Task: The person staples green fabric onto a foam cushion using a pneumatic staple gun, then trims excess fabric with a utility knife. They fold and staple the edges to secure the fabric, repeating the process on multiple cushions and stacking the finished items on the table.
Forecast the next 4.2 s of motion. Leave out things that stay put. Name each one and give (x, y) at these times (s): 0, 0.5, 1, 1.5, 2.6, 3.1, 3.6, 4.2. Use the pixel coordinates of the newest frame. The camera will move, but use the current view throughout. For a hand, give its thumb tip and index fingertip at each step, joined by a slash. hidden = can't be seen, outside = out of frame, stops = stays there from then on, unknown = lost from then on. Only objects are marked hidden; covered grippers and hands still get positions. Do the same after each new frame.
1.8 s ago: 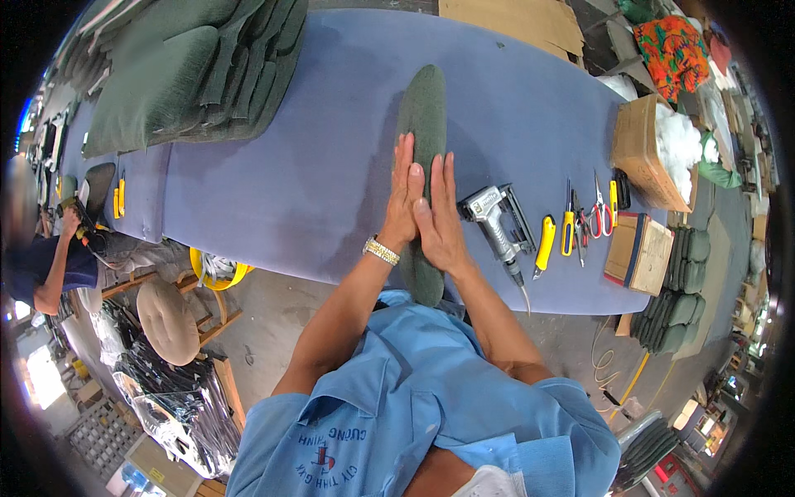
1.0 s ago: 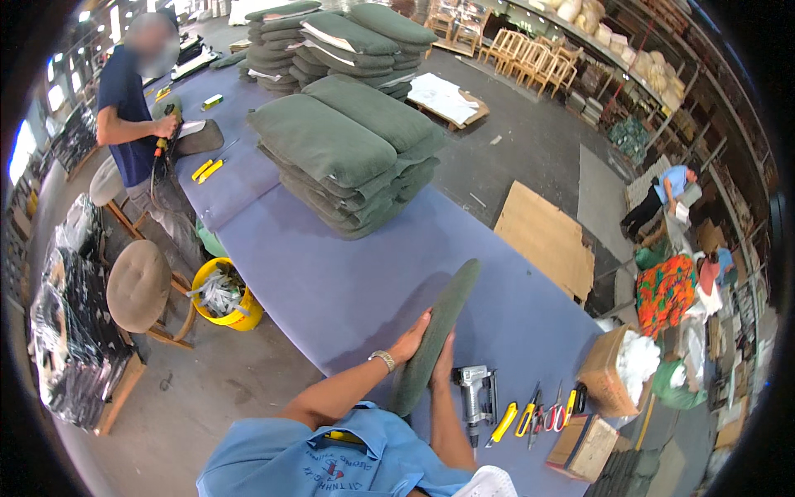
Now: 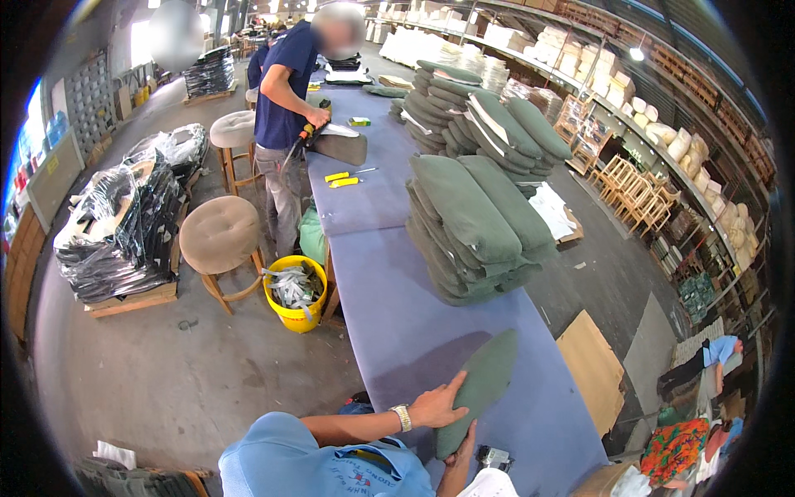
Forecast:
green fabric-covered cushion: (478, 389) (499, 399) (441, 378) (420, 392) (432, 399) (423, 398) (416, 404) (419, 406)
left hand: (465, 411)/(461, 373) (451, 391)/(467, 376) (396, 306)/(396, 298) (392, 351)/(392, 326) (397, 321)/(401, 298) (398, 323)/(399, 304) (386, 334)/(388, 314) (381, 331)/(385, 314)
right hand: (476, 422)/(459, 414) (506, 442)/(503, 426) (395, 444)/(403, 424) (479, 415)/(492, 423) (468, 442)/(479, 436) (454, 457)/(460, 453) (451, 462)/(460, 456) (447, 463)/(458, 454)

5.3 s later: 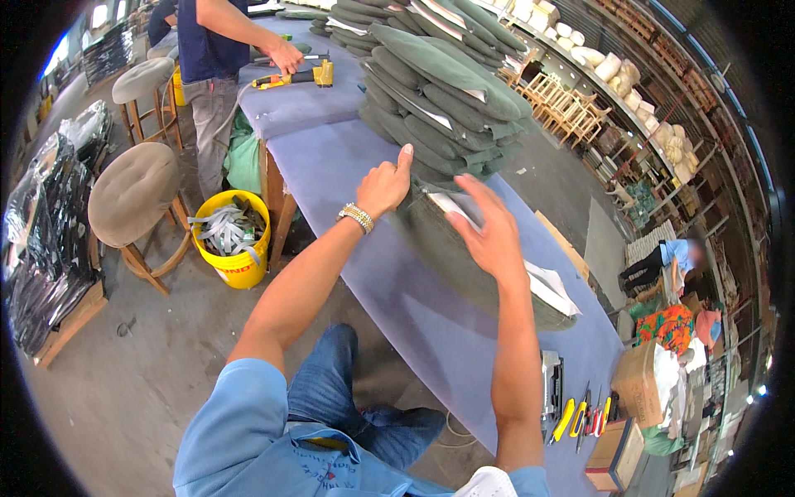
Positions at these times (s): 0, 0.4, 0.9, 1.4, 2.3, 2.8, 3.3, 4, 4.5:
green fabric-covered cushion: (478, 263) (467, 260) (469, 265) (457, 268) (456, 263) (465, 261) (459, 304) (438, 324) (445, 339)
left hand: (407, 148)/(398, 185) (388, 165)/(393, 203) (416, 214)/(403, 198) (403, 212)/(388, 204) (413, 190)/(410, 188) (407, 202)/(402, 198) (364, 240)/(360, 230) (343, 267)/(341, 248) (340, 260)/(343, 239)
right hand: (457, 212)/(465, 183) (425, 198)/(429, 199) (418, 200)/(426, 203) (413, 205)/(420, 193) (419, 188)/(425, 189) (415, 198)/(421, 194) (370, 239)/(376, 230) (354, 267)/(351, 253) (344, 260)/(349, 245)

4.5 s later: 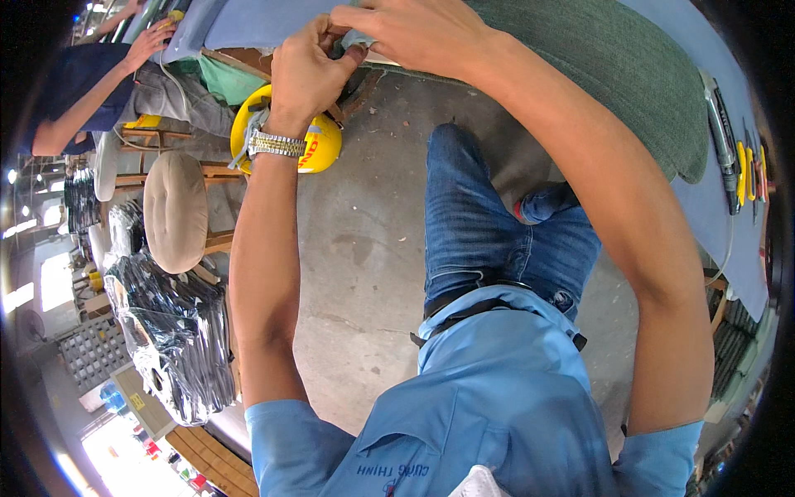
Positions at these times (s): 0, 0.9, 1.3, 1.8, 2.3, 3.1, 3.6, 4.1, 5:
green fabric-covered cushion: (578, 65) (549, 50) (546, 48) (576, 12) (570, 26) (564, 30) (588, 9) outside outside
left hand: (361, 47)/(345, 25) (356, 46)/(339, 23) (349, 41)/(338, 24) outside (366, 38)/(349, 33) (364, 29)/(355, 17) outside outside outside
right hand: (360, 40)/(350, 20) (361, 36)/(352, 20) (348, 33)/(339, 15) outside (383, 26)/(386, 18) (385, 18)/(388, 15) outside outside outside

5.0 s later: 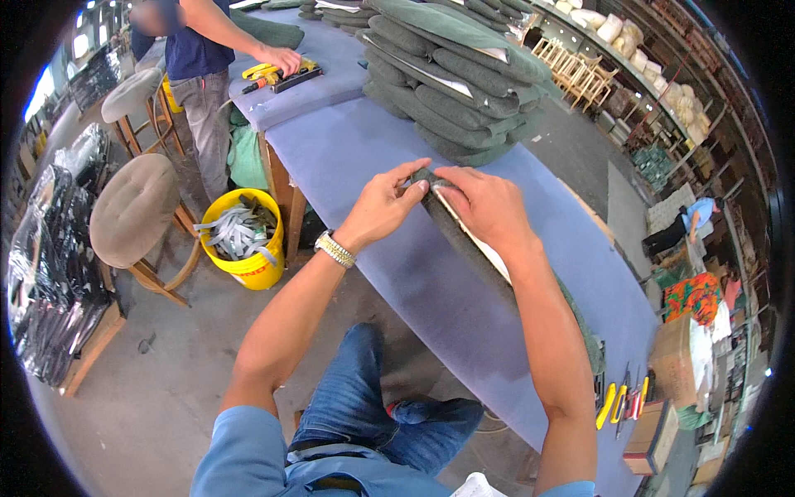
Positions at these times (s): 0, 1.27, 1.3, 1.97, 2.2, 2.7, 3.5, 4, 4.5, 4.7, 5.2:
green fabric-covered cushion: (503, 267) (488, 303) (490, 302) (485, 305) (482, 301) (494, 300) (491, 306) (502, 289) (490, 297) stops
left hand: (424, 186)/(427, 163) (388, 274)/(387, 257) (388, 272)/(387, 256) (384, 253)/(381, 258) (381, 252)/(381, 255) (395, 273)/(390, 272) (388, 262)/(383, 259) (401, 204)/(387, 206) (374, 236)/(372, 224) (376, 236)/(373, 222) (377, 231)/(369, 215)
right hand: (444, 193)/(442, 175) (391, 259)/(401, 258) (391, 258)/(401, 256) outside outside unknown

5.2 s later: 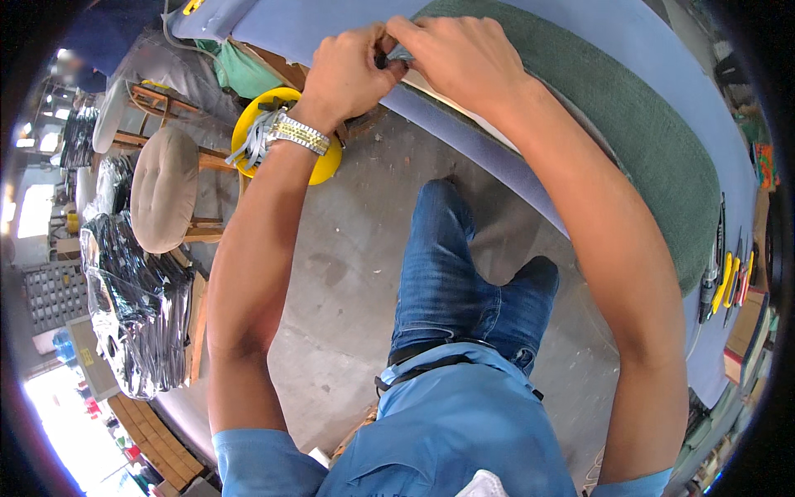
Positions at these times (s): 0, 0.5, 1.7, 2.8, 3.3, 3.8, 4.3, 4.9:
green fabric-covered cushion: (590, 124) (594, 137) (577, 121) (596, 134) (591, 127) (588, 135) (577, 130) (555, 126)
yellow and blue screwdriver: (732, 281) (732, 281) (732, 281) (354, 45) outside outside outside (762, 188)
left hand: (402, 63)/(383, 49) (388, 67)/(385, 33) (415, 76)/(409, 48) (414, 71)/(409, 48) (405, 77)/(400, 55) (397, 79)/(394, 61) (392, 84)/(389, 65) (374, 90)/(376, 46)
right hand: (410, 49)/(395, 32) (394, 56)/(390, 33) (740, 256)/(745, 251) outside outside outside outside (732, 154)/(737, 156)

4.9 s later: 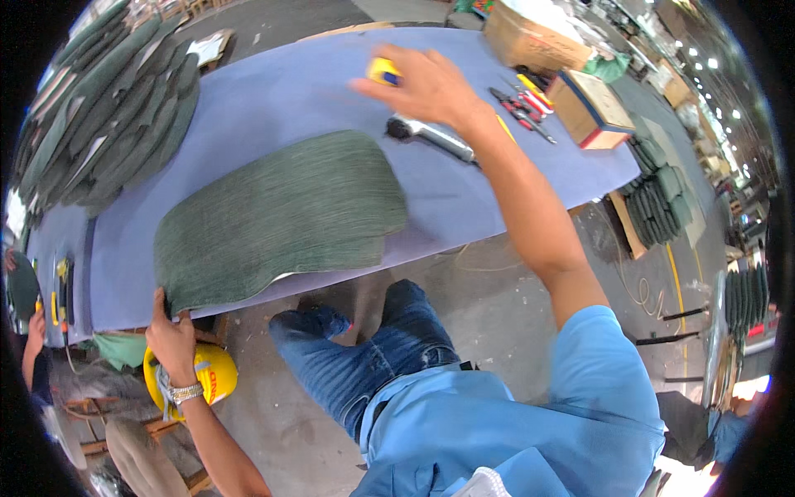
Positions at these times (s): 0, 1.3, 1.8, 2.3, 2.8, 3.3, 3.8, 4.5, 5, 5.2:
green fabric-covered cushion: (283, 221) (275, 217) (303, 203) (263, 187) (250, 173) (271, 204) (283, 216) (278, 211) (302, 246) (318, 262)
yellow and blue screwdriver: (384, 72) (520, 134) stops
left hand: (180, 312)/(159, 287) (324, 277)/(342, 225) (325, 235)/(338, 201) (221, 185)/(223, 163) (325, 96)/(301, 100) (362, 126)/(332, 141) (351, 145)/(323, 163) (374, 160)/(380, 131) (400, 205)/(393, 188) (407, 211)/(401, 191)
right hand: (352, 94)/(376, 77) (387, 172)/(379, 169) (373, 168)/(368, 156) (331, 134)/(322, 127) (367, 123)/(395, 73) (375, 126)/(391, 148) (387, 148)/(378, 136) (396, 128)/(383, 106) (422, 176)/(408, 159) (429, 195)/(421, 175)

